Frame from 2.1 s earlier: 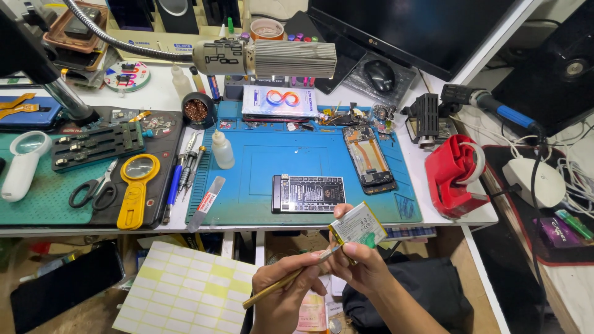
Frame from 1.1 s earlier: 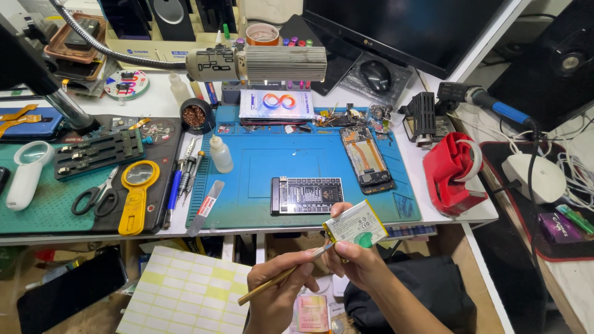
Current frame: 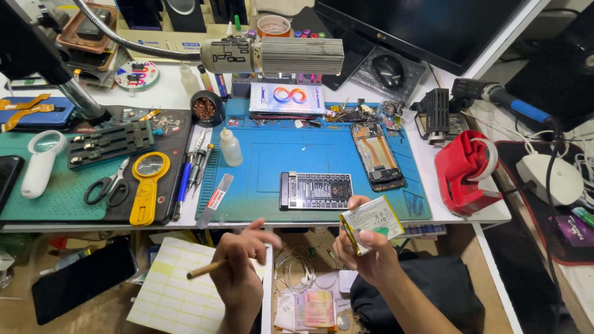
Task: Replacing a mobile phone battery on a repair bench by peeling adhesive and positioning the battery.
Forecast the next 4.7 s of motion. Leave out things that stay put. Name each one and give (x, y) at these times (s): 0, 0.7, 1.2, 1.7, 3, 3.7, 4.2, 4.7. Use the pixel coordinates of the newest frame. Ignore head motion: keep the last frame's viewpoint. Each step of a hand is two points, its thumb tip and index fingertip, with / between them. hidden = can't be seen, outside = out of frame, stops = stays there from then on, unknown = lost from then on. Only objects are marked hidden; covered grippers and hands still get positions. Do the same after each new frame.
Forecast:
silver phone battery with green tab: (372, 224) (386, 223) (381, 245) (328, 240) (330, 255) stops
gold-handled craft knife: (221, 264) (233, 183) (222, 180) stops
left hand: (238, 244)/(253, 253) (238, 195)/(240, 179) (351, 243)/(357, 246) (315, 227)/(319, 221) (315, 237)/(319, 230) (311, 240)/(315, 239) (313, 242)/(312, 243) (313, 243)/(314, 237)
right hand: (359, 235)/(349, 213) (363, 226)/(371, 203) (355, 259)/(379, 219) (338, 231)/(317, 211) (330, 238)/(317, 240) (329, 241)/(312, 240) stops

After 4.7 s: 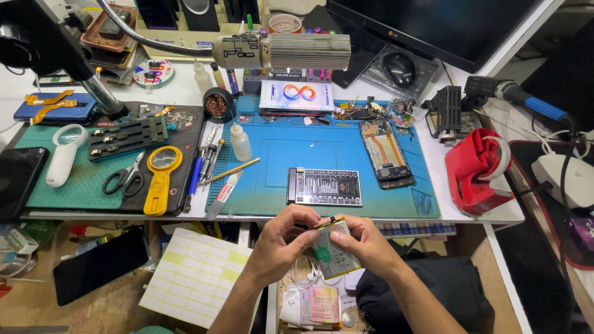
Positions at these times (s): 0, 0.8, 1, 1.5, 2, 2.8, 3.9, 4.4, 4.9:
left hand: (316, 233)/(317, 228) (315, 230)/(323, 225) (319, 235)/(322, 235) (311, 226)/(314, 230) (321, 230)/(316, 223) (323, 229)/(319, 221) (310, 220)/(310, 220) stops
right hand: (332, 235)/(316, 228) (326, 243)/(315, 244) (323, 248)/(319, 253) (327, 242)/(314, 240) (328, 231)/(321, 234) (333, 227)/(322, 228) (332, 227)/(318, 223) stops

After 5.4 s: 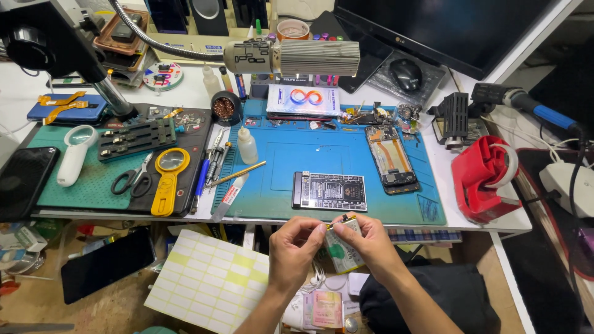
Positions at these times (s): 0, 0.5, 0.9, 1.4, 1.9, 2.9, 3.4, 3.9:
silver phone battery with green tab: (343, 245) (340, 250) (336, 260) (341, 255) (346, 247) (335, 216) (343, 215) (351, 214)
left hand: (324, 227)/(325, 231) (306, 218)/(317, 221) (327, 240)/(328, 238) (327, 237)/(327, 240) (320, 229)/(324, 223) unknown
right hand: (335, 226)/(333, 229) (327, 238)/(330, 241) (320, 247)/(324, 252) (324, 246)/(324, 249) (335, 231)/(337, 236) (330, 223)/(322, 206) unknown

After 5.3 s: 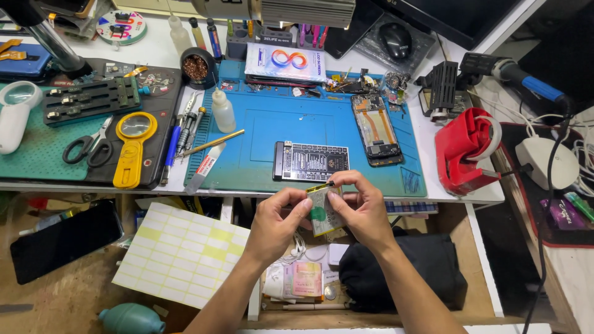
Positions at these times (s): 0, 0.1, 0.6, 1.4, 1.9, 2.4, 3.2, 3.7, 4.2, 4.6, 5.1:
silver phone battery with green tab: (326, 210) (327, 209) (328, 208) (321, 215) (313, 216) (338, 189) (377, 204) (333, 179) (328, 180) (310, 202) (314, 204)
left hand: (310, 203)/(314, 202) (310, 202)/(314, 201) (308, 202)/(310, 204) (302, 200)/(304, 188) (262, 197)/(265, 164) (303, 199)/(319, 194) (328, 257)/(354, 259) (319, 207)/(325, 214) (301, 199)/(304, 186) (280, 185)/(289, 170) (292, 197)/(300, 188)
right hand: (330, 194)/(332, 187) (330, 194)/(333, 187) (343, 198)/(352, 159) (321, 211)/(313, 201) (316, 207)/(305, 201) (344, 180)/(337, 173) (379, 193)/(373, 197) (343, 184)/(344, 174) (338, 184)/(334, 175) (321, 200)/(310, 185) (323, 203)/(314, 190)

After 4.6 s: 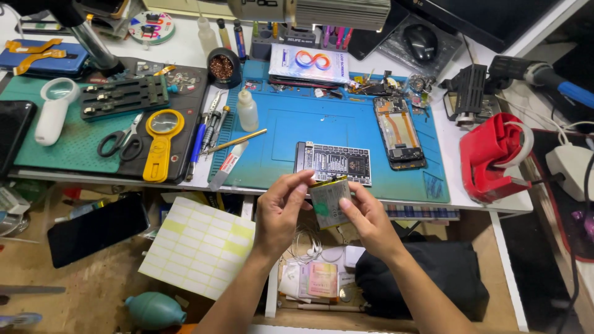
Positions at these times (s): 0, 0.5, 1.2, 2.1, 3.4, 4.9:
silver phone battery with green tab: (332, 203) (336, 205) (346, 210) (351, 222) (336, 207) (329, 220)
left hand: (304, 185)/(313, 171) (316, 197)/(324, 189) (316, 198)/(322, 185) (332, 210)/(335, 196) (328, 202)/(329, 194) (320, 196)/(316, 185)
right hand: (342, 201)/(332, 185) (345, 205)/(336, 191) (351, 196)/(345, 191) (342, 201)/(346, 207) (339, 204)/(332, 189) (335, 215)/(333, 190)

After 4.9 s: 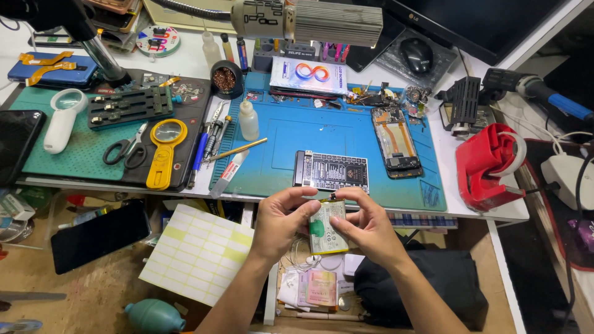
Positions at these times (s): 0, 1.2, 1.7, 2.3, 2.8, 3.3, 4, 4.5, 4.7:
silver phone battery with green tab: (328, 226) (322, 220) (323, 221) (328, 225) (325, 221) (324, 208) (326, 203) (323, 203) (330, 199)
left hand: (319, 203)/(315, 192) (329, 213)/(327, 209) (334, 216)/(328, 208) (328, 210)/(329, 210) (332, 214)/(334, 216) (336, 215)/(338, 215) (333, 214)/(336, 214) (333, 211)/(334, 213) (346, 216)/(346, 216)
right hand: (333, 221)/(332, 197) (330, 224)/(330, 210) (328, 222)/(329, 209) (333, 219)/(345, 177) (332, 220)/(347, 178) (335, 216)/(349, 182) (333, 216)/(353, 176) (329, 219)/(347, 178) (334, 216)/(354, 178)

